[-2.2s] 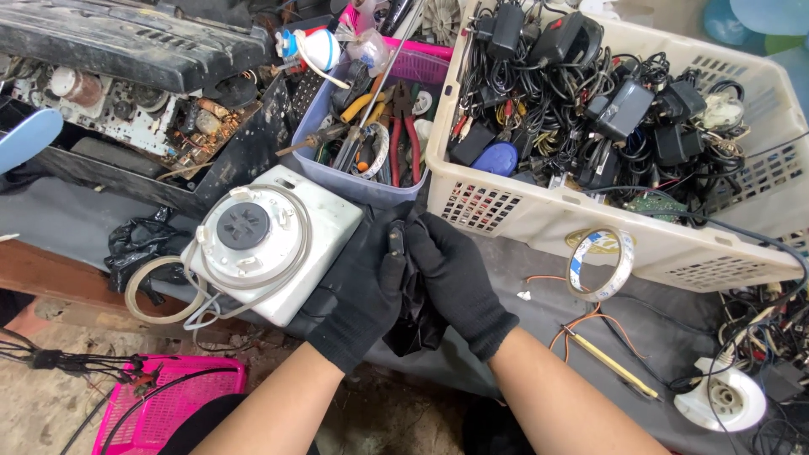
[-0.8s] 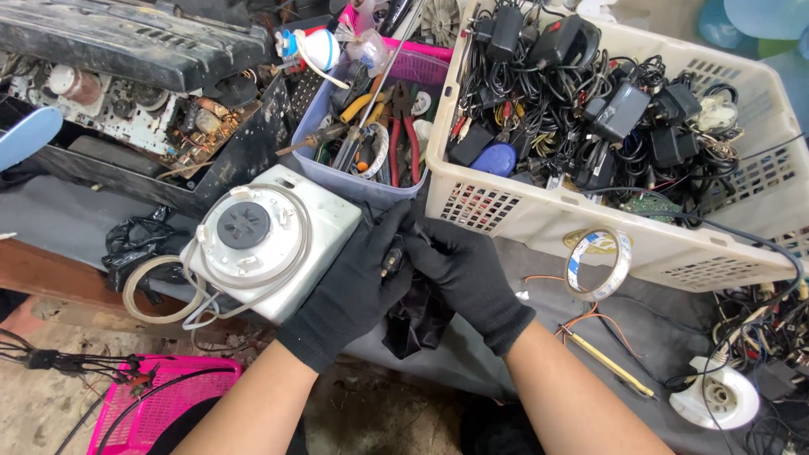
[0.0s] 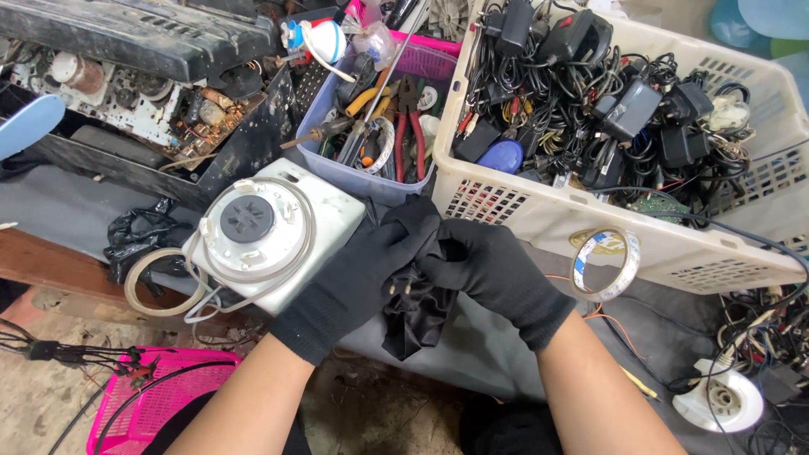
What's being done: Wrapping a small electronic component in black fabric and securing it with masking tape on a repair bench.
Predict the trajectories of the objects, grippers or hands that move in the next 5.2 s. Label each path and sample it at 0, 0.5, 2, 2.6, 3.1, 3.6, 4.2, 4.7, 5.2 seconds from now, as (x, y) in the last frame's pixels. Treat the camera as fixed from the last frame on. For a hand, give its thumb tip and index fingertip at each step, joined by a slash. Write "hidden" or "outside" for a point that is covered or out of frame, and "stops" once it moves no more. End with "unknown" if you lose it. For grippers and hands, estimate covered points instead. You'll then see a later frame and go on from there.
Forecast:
black power adapter with cable: (399, 259) (395, 256) (384, 221) (373, 213) (372, 202) (369, 209) (350, 197) (165, 169) (258, 215)
black fabric cloth: (417, 293) (416, 294) (405, 290) (402, 250) (403, 266) (397, 272) (408, 270) (449, 245) (470, 255)
left hand: (420, 283)/(408, 194) (419, 294)/(414, 207) (384, 239)/(382, 208) (362, 227)/(370, 185) (358, 212)/(367, 187) (344, 201)/(353, 176) (384, 217)/(390, 205) (210, 190)/(257, 211) (314, 210)/(345, 186)
right hand: (416, 262)/(422, 245) (412, 261)/(419, 250) (396, 221)/(403, 201) (374, 245)/(374, 206) (383, 246)/(405, 188) (394, 249)/(393, 223) (411, 260)/(398, 250) (446, 229)/(431, 215) (484, 216)/(473, 206)

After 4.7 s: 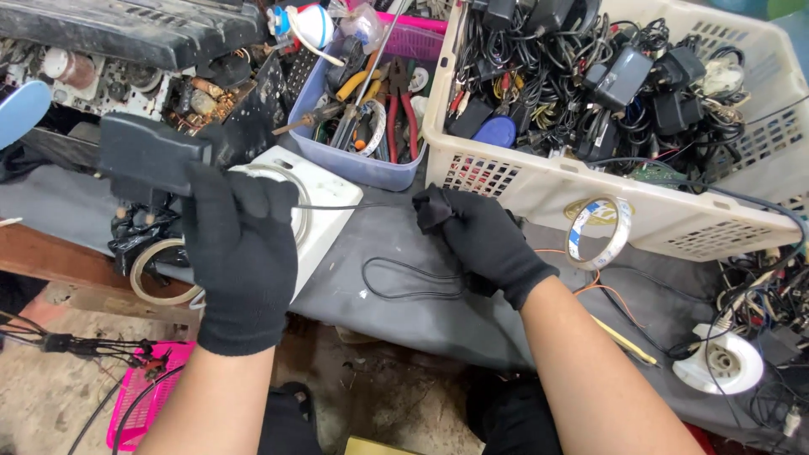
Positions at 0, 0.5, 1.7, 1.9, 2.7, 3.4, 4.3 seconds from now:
black power adapter with cable: (152, 154) (247, 198) (361, 291) stops
black fabric cloth: (440, 221) (460, 229) (415, 238) (423, 236) (455, 209) (442, 238) (422, 239)
left hand: (196, 172)/(244, 191) (300, 189)/(331, 165) (259, 192)/(297, 158) (291, 186)/(330, 177) (259, 190)/(304, 179) (371, 187)/(383, 180) (313, 171)/(339, 175)
right hand: (436, 205)/(421, 193) (472, 190)/(462, 181) (421, 236)/(416, 228) (424, 215)/(420, 216) (458, 191)/(451, 190) (432, 226)/(429, 230) (419, 227)/(413, 210)

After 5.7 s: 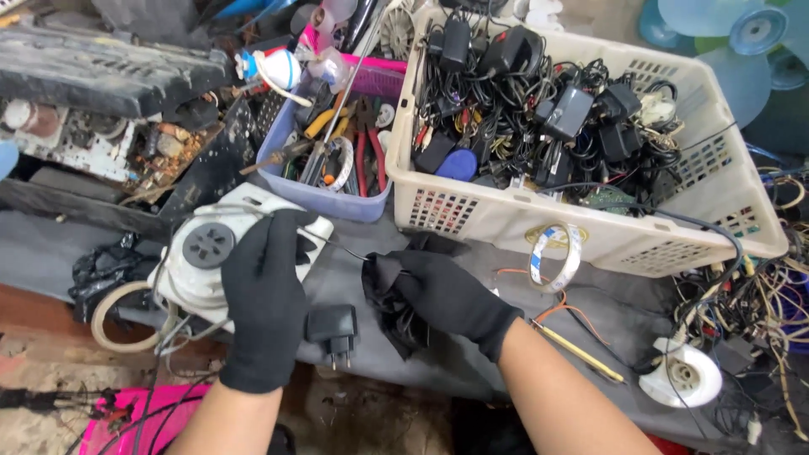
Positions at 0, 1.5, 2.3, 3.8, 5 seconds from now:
black fabric cloth: (394, 297) (411, 323) (415, 287) (417, 285) (409, 293)
left hand: (287, 215)/(303, 217) (382, 221)/(395, 249) (344, 203)/(379, 218) (343, 194)/(369, 199) (387, 190)/(400, 198)
right hand: (394, 271)/(383, 258) (404, 275)/(390, 262) (457, 252)/(444, 250) (432, 265)/(412, 252) (435, 232)/(430, 242)

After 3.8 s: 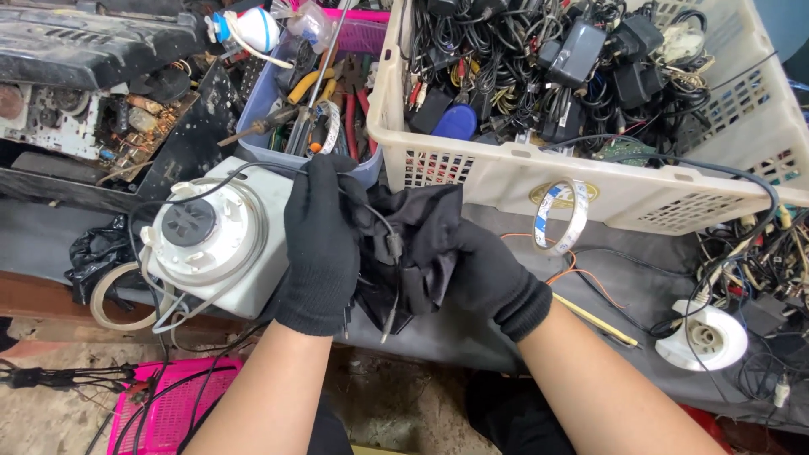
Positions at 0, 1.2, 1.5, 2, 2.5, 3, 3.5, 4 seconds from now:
black fabric cloth: (411, 253) (405, 261) (396, 258) (390, 261) (416, 291) (408, 281) stops
left hand: (323, 158)/(353, 162) (371, 151)/(388, 159) (381, 157)/(393, 177) (372, 168)/(369, 191) (428, 220)/(430, 231) (414, 216)/(417, 230) (409, 213)/(410, 222) (410, 215)/(410, 232)
right hand: (425, 231)/(405, 218) (429, 195)/(426, 207) (405, 208)/(400, 218) (388, 212)/(386, 221) (423, 245)/(410, 239) (434, 249)/(427, 248) (425, 260)/(422, 264) (410, 256)/(413, 256)

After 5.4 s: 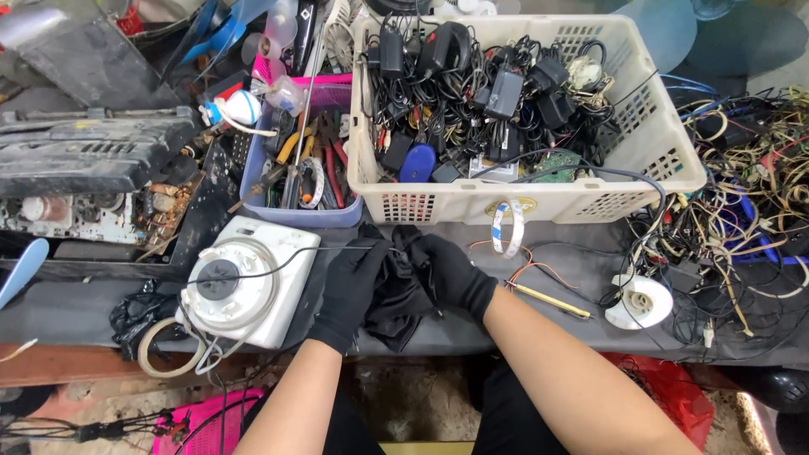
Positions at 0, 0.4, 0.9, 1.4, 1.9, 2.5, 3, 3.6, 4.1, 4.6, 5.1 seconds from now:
black fabric cloth: (396, 291) (396, 294) (399, 295) (400, 295) (404, 292) (412, 300) (408, 308) (402, 301) (408, 302) (402, 300) (400, 322)
left hand: (386, 239)/(385, 241) (381, 237)/(379, 239) (385, 241)/(385, 248) (383, 241)/(385, 245) (386, 238)/(390, 251) (379, 234)/(378, 254) (391, 247)/(392, 253) (364, 242)/(368, 246) (367, 237)/(373, 252) (359, 237)/(362, 240) (394, 248)/(390, 246)
right hand: (417, 248)/(409, 246) (406, 248)/(393, 248) (383, 276)/(385, 272) (391, 261)/(390, 270) (386, 253)/(386, 274) (415, 282)/(410, 286) (392, 268)/(389, 274) (393, 280)/(388, 276) (408, 272)/(409, 277) (415, 272)/(419, 244) (382, 270)/(385, 264)

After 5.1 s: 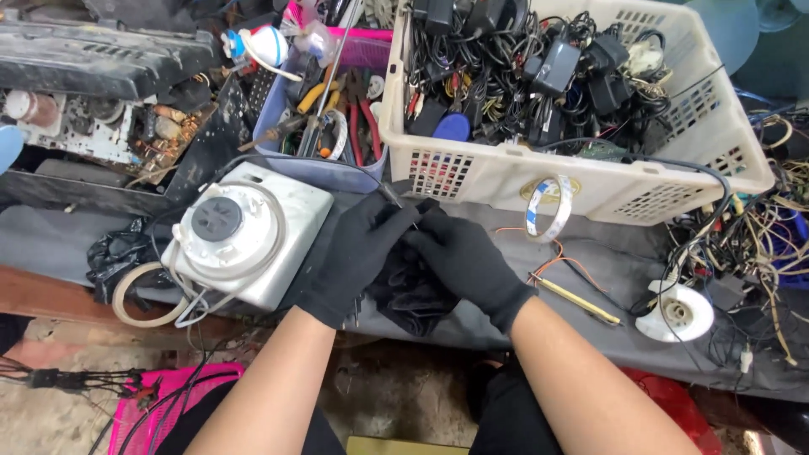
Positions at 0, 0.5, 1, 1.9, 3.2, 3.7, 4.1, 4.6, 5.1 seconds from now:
black power adapter with cable: hidden (346, 298) (346, 298) (346, 298) (346, 298) (346, 298) (344, 299) (221, 393) (407, 274)
left hand: (426, 203)/(419, 203) (345, 205)/(351, 165) (446, 215)/(444, 210) (458, 217)/(462, 224) (426, 240)/(420, 232) (386, 259)/(356, 231) (351, 307)/(339, 260) (269, 318)/(201, 335) (416, 272)/(420, 225)
right hand: (405, 230)/(407, 228) (428, 225)/(412, 222) (442, 212)/(439, 201) (463, 186)/(440, 180) (416, 233)/(418, 216) (423, 220)/(420, 205) (405, 251)/(399, 221) (464, 189)/(453, 200) (438, 250)/(455, 180)

